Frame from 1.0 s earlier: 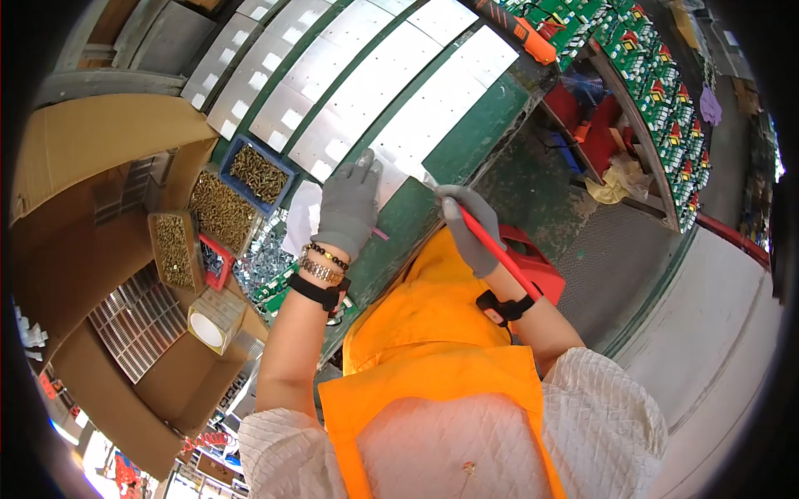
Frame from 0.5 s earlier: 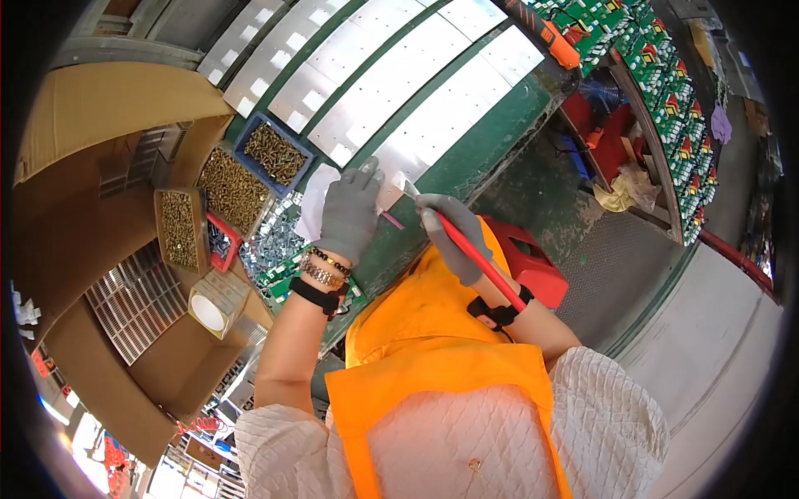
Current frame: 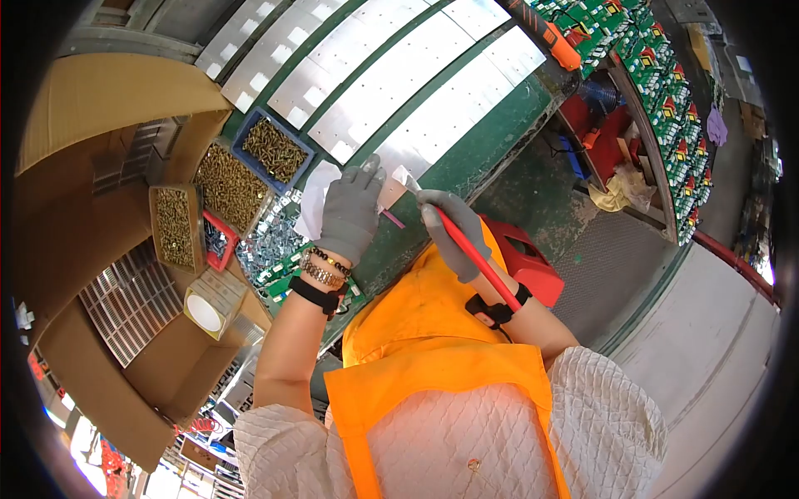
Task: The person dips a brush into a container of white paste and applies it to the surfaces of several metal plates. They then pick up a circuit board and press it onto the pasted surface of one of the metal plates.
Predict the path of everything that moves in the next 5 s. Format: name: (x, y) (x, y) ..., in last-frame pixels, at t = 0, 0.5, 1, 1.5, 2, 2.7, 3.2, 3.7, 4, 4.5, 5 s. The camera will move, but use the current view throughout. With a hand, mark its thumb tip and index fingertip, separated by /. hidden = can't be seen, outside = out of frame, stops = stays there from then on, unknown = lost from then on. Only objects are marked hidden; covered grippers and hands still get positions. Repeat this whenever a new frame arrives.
red-handled brush: (461, 241) (469, 250) (463, 250) (460, 249) (473, 257) (433, 263) (438, 262) (439, 263) (437, 262) (447, 264) (476, 257)
right hand: (428, 213)/(422, 199) (438, 220)/(434, 208) (432, 219)/(428, 207) (431, 220)/(428, 206) (439, 227)/(432, 215) (400, 237)/(395, 225) (413, 242)/(408, 231) (413, 242)/(409, 230) (410, 241)/(406, 229) (417, 242)/(412, 232) (447, 241)/(437, 226)

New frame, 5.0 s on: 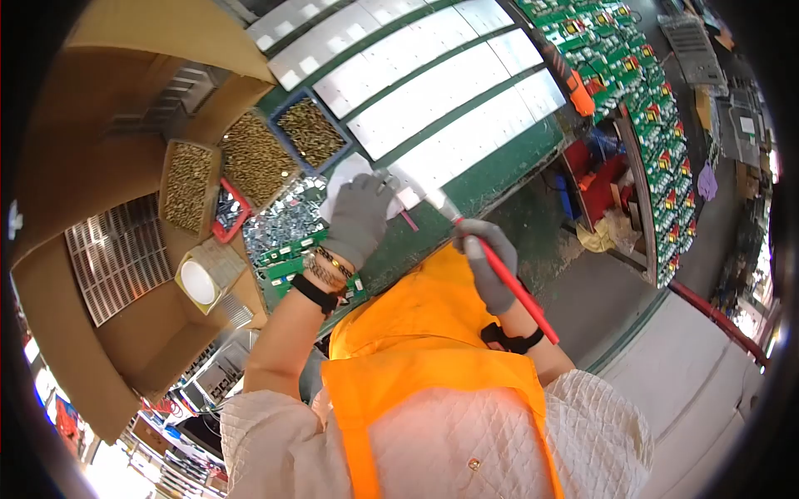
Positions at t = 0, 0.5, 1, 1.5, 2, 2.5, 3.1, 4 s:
red-handled brush: (493, 259) (335, 211) (139, 279) (143, 288) (147, 289) (162, 267) (163, 289) (173, 292)
small box holding a tub of white paste: (207, 272) (207, 272) (209, 272) (212, 273) (211, 270) (212, 270) (179, 301) (189, 305)
left hand: (378, 209)/(391, 184) (284, 299)/(272, 290) (227, 272)/(190, 311) (232, 264)/(197, 306) (226, 265)/(194, 308) (228, 270)/(195, 311) (194, 304)/(170, 340) (204, 308)/(187, 340)
right hand: (469, 243)/(462, 228) (355, 231)/(324, 216) (156, 292)/(146, 302) (161, 295)/(153, 306) (160, 292)/(153, 305) (177, 271)/(172, 281) (248, 268)/(236, 266) (298, 271)/(289, 266)

